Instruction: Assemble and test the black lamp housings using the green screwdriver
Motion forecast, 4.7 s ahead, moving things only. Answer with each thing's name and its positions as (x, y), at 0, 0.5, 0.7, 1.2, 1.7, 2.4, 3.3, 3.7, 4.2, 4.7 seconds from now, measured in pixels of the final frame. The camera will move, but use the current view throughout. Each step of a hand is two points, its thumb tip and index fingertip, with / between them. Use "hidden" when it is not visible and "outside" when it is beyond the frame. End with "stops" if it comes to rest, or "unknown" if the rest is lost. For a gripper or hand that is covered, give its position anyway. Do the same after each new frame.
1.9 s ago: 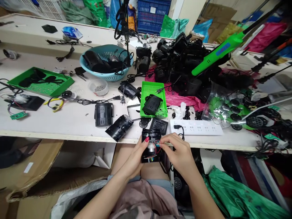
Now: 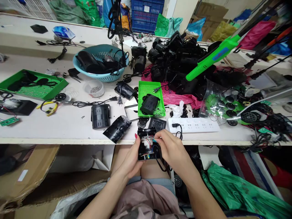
black lamp housing with wiring and power cord: (148, 144) (147, 144) (148, 145) (146, 145) (146, 145) (146, 143) (144, 140) stops
left hand: (139, 134)/(149, 134) (137, 134)/(149, 134) (146, 138)/(148, 135) (146, 142)/(146, 136) (145, 143)/(144, 134) (144, 141)/(145, 139) (149, 152)/(141, 131) (148, 155)/(142, 133) (147, 150)/(138, 131) (149, 152)/(140, 133)
right hand: (159, 138)/(155, 142) (158, 142)/(155, 147) (159, 143)/(155, 148) (159, 147)/(160, 138) (156, 147)/(153, 139) (161, 149)/(158, 139) (159, 158)/(159, 162) (156, 154)/(152, 154) (161, 160)/(154, 153) (158, 158)/(151, 149)

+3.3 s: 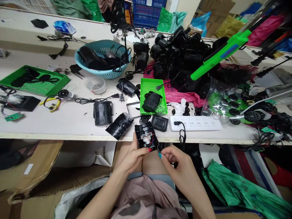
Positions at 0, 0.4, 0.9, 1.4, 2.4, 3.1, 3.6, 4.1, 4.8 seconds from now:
left hand: (151, 149)/(143, 128) (150, 151)/(144, 130) (150, 147)/(140, 128) (151, 148)/(142, 130) (155, 145)/(152, 140) (158, 151)/(150, 138) (152, 153)/(149, 136) (150, 145)/(144, 134) (155, 145)/(151, 135)
right hand: (161, 155)/(161, 159) (159, 151)/(155, 151) (163, 157)/(157, 150) (160, 155)/(153, 146) (158, 154)/(160, 152) (159, 150)/(155, 149) (148, 149)/(141, 149) (164, 132)/(159, 132) (177, 110)/(174, 110)

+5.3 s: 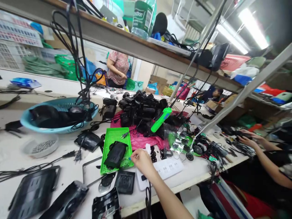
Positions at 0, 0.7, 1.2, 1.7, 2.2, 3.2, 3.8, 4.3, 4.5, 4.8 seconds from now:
clear round lens: (125, 163) (135, 172) (122, 194) (116, 202) (116, 202) hidden outside outside outside outside
right hand: (134, 158)/(131, 159) (148, 173)/(145, 176) (137, 188)/(134, 193) (130, 195)/(126, 199) (130, 193)/(127, 198) (99, 197)/(111, 218) (145, 174)/(146, 170) (145, 176)/(148, 172) (145, 176)/(148, 173) (147, 175)/(149, 168)

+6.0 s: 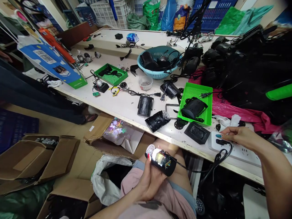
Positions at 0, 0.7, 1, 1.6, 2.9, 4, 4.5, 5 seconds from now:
black lamp housing with wiring and power cord: (162, 161) (166, 155) (172, 146) (177, 140) (180, 141) (179, 138) (179, 141) (180, 144)
black housing cover with bracket: (194, 108) (194, 108) (194, 108) (194, 108) (194, 108) (193, 106) (196, 103) (199, 100)
clear round lens: (151, 150) (157, 140) (168, 130) hidden hidden hidden hidden hidden
left hand: (149, 154)/(162, 152) (154, 148)/(165, 145) (158, 136)/(176, 137) (183, 153)/(178, 136) (194, 152)/(185, 138) (188, 147)/(186, 138) unknown
right hand: (216, 136)/(221, 135) (211, 164)/(206, 156) (196, 173)/(193, 162) (209, 180)/(194, 160) (195, 163)/(190, 169) (202, 114)/(203, 107) unknown

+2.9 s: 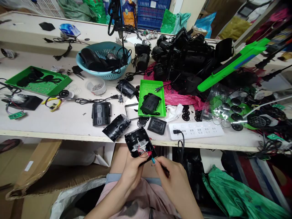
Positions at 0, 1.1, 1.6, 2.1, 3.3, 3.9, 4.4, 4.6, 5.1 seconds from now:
black lamp housing with wiring and power cord: (140, 145) (138, 143) (136, 147) (134, 153) (145, 140) (144, 140) (142, 138) (146, 144) (137, 139)
black housing cover with bracket: (151, 104) (149, 105) (152, 101) (154, 97) (152, 104) stops
left hand: (151, 152)/(145, 140) (146, 150)/(145, 140) unknown
right hand: (155, 162)/(153, 169) (154, 112)/(155, 105) unknown

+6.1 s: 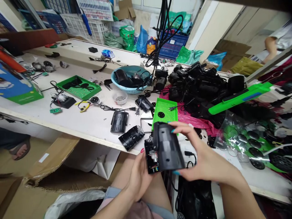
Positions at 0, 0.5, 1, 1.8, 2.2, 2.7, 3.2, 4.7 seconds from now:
black lamp housing with wiring and power cord: (153, 156) (154, 161) (154, 161) (160, 169) (162, 171) (163, 172) (166, 182) (156, 173)
black housing cover with bracket: (169, 147) (157, 157) (157, 157) (163, 165) (165, 167) (166, 169) (169, 179) (156, 169)
left hand: (144, 150)/(153, 146) (144, 149)/(154, 145) (158, 158)/(155, 147) (172, 170)/(162, 150) (171, 169)/(164, 149) (169, 167)/(165, 150) (174, 198)/(172, 164) (154, 166)/(160, 162)
right hand: (176, 165)/(173, 133) (167, 174)/(158, 149) (167, 174)/(156, 152) (162, 150)/(159, 137) (164, 154)/(161, 136) (165, 158)/(165, 149) (176, 182)/(161, 152) unknown

